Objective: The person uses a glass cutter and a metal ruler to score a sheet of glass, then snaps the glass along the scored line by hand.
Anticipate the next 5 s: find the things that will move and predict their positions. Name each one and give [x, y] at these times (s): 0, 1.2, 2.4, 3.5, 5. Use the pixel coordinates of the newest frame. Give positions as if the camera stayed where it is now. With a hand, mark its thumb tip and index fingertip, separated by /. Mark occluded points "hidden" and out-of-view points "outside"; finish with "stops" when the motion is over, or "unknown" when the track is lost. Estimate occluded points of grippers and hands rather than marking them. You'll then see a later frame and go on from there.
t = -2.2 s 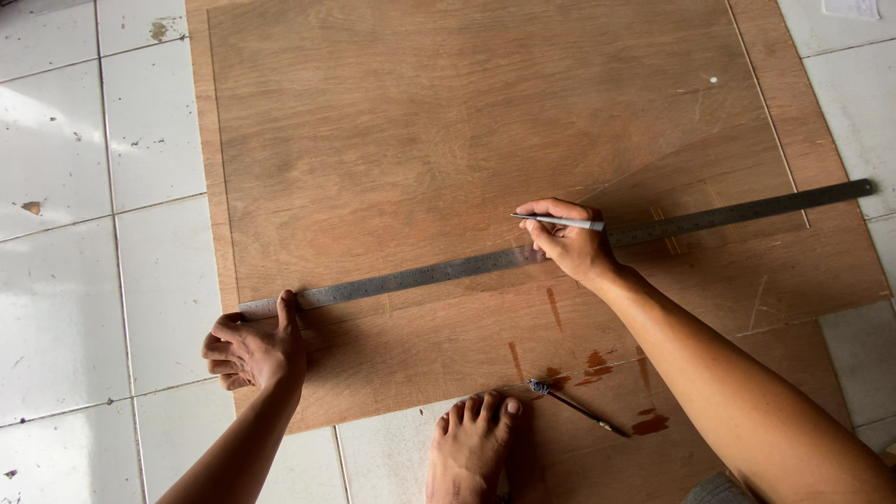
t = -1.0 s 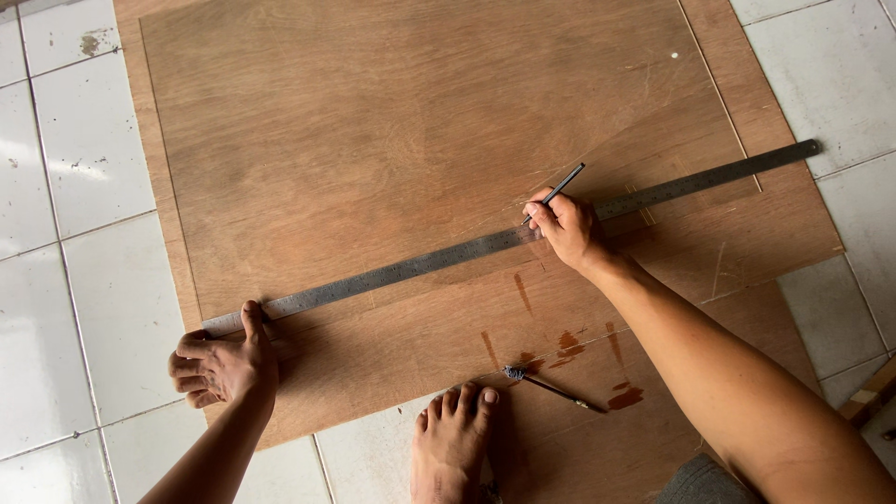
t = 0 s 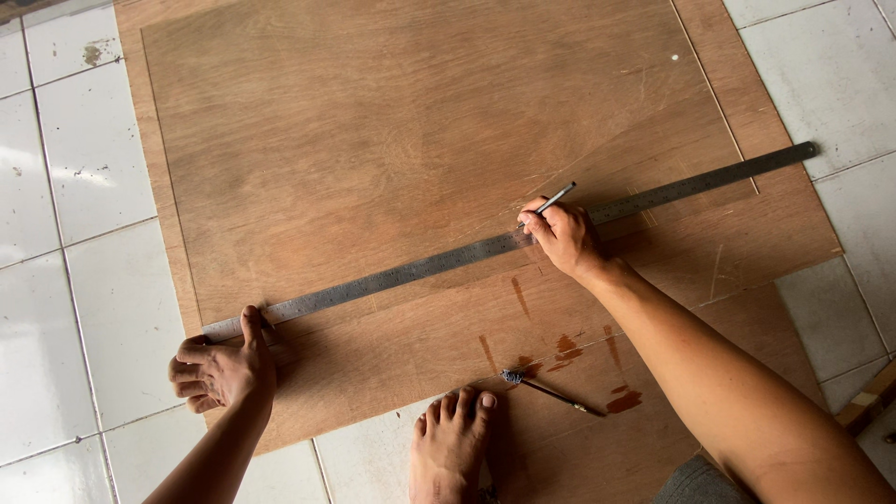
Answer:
long metal ruler: [512, 242] [515, 241] [433, 27] [432, 50] [458, 28]
black pen: [547, 204] [563, 199] [508, 39] outside outside
left hand: [250, 307]/[206, 351] [256, 306]/[208, 349] [222, 85]/[162, 110] [216, 80]/[152, 109] [217, 75]/[156, 107]
right hand: [524, 215]/[524, 218] [542, 197]/[533, 191] [493, 34]/[487, 21] outside outside

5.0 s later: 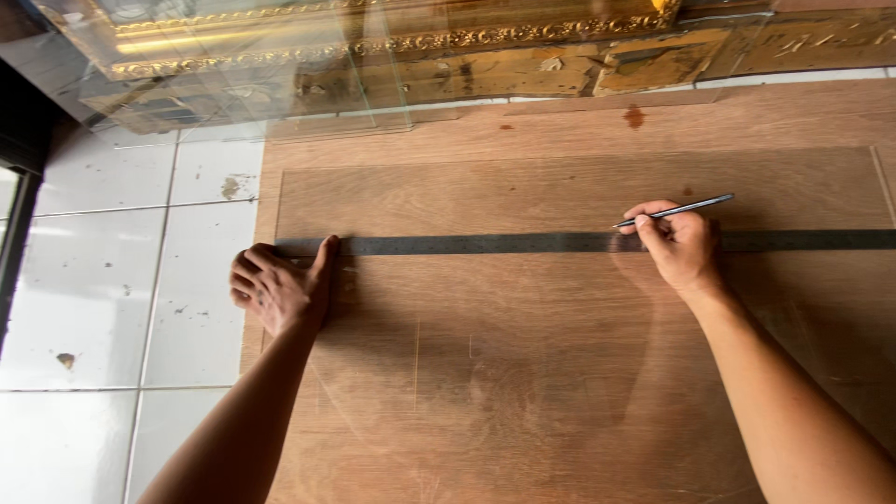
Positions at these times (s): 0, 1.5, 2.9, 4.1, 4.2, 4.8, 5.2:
long metal ruler: [605, 242] [594, 242] [591, 241] [590, 242] [586, 242] stops
black pen: [673, 211] [656, 215] [655, 214] [692, 189] [659, 200] [637, 199] [683, 225]
right hand: [639, 218]/[627, 215] [620, 221]/[613, 225] [619, 220]/[610, 222] [657, 185]/[643, 184] [627, 193]/[617, 208] [608, 205]/[610, 217] [676, 219]/[661, 217]

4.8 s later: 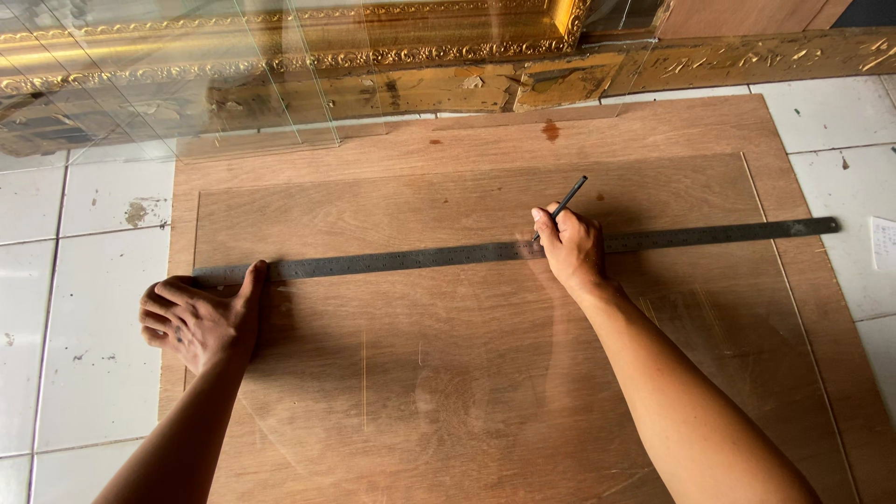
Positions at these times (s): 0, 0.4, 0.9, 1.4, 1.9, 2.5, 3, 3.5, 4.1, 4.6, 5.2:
long metal ruler: [518, 251] [515, 251] [583, 368] [655, 500] outside outside outside stops
black pen: [561, 206] [602, 228] [651, 404] outside outside outside outside stops
left hand: [266, 265]/[172, 294] [265, 262]/[168, 288] [305, 337]/[255, 321] outside outside outside outside outside [643, 444]/[622, 420] [567, 468]/[548, 445] [568, 467]/[536, 424]
right hand: [536, 212]/[539, 223] [596, 221]/[583, 221] [630, 414]/[628, 387] outside outside outside outside outside outside outside outside

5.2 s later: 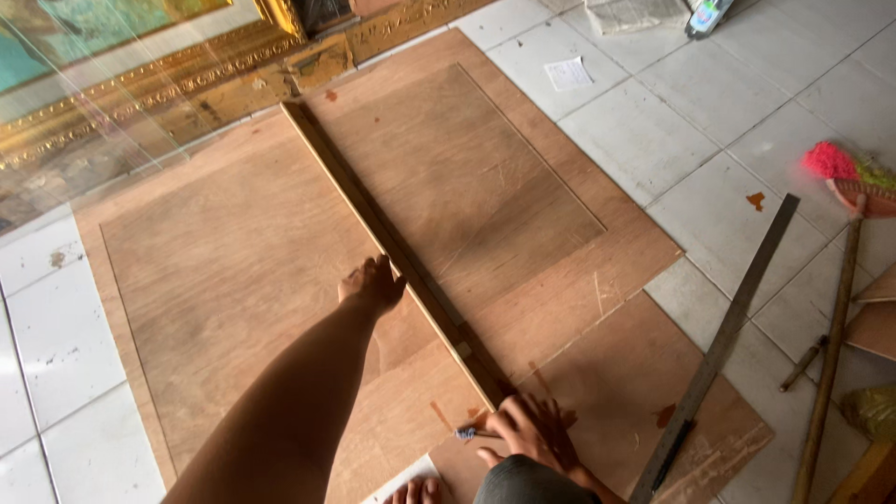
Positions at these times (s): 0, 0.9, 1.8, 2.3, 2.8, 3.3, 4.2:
long wooden straightedge: [427, 301] [421, 307] [398, 272] [395, 269] [394, 271] [394, 267] [408, 287]
thin stick with cloth-wrapped tip: [486, 434] [501, 302] [481, 369] stops
left hand: [406, 272]/[386, 265] [328, 268]/[321, 247] [380, 286]/[354, 254] [385, 259]/[352, 223] [389, 260]/[346, 214] [391, 262]/[348, 212] [393, 277]/[350, 212]
right hand: [483, 456]/[491, 435] [493, 299]/[492, 304] [466, 399]/[480, 372] [475, 395]/[485, 365] [473, 395]/[480, 364] [470, 398]/[481, 369] [473, 401]/[477, 359]

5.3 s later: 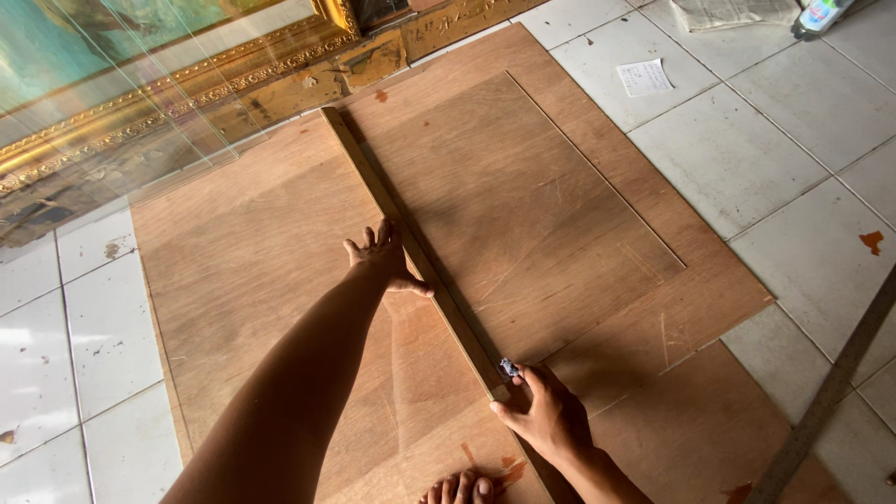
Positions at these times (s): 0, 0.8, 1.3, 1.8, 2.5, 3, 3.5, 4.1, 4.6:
thin stick with cloth-wrapped tip: [519, 379] [516, 384] [514, 385] [517, 383] [517, 383] [516, 383] [526, 360] [523, 384] [518, 370]
right hand: [496, 408]/[510, 370] [495, 418]/[516, 394] [496, 417]/[507, 376] [496, 417]/[509, 378] [496, 418]/[512, 388] [494, 419]/[508, 383] [532, 375]/[525, 348] [540, 382]/[539, 401] [522, 373]/[516, 376]

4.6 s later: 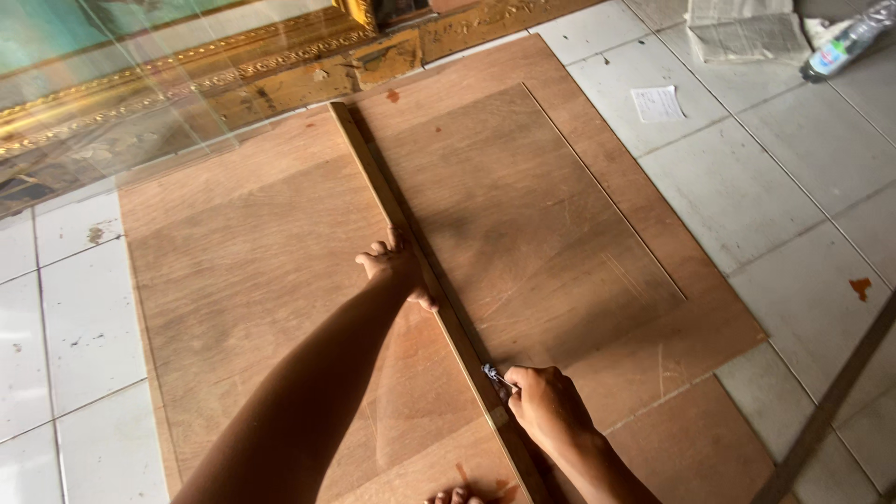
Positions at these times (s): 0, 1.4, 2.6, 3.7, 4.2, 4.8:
long wooden straightedge: [444, 312] [439, 305] [431, 322] [422, 325] [447, 325] [449, 317]
thin stick with cloth-wrapped tip: [508, 385] [479, 329] [688, 467] [635, 465] stops
brass-handled glass cutter: [884, 495] [884, 495] [884, 495] [882, 485] [682, 381] [509, 384]
left hand: [438, 317]/[403, 231] [431, 310]/[403, 243] [419, 298]/[383, 219] [403, 295]/[372, 214] [435, 307]/[384, 222] [434, 315]/[401, 233]
right hand: [519, 395]/[513, 397] [486, 336]/[478, 335] [684, 484]/[683, 468] [843, 481]/outside [669, 413]/[666, 396] [521, 388]/[503, 372]

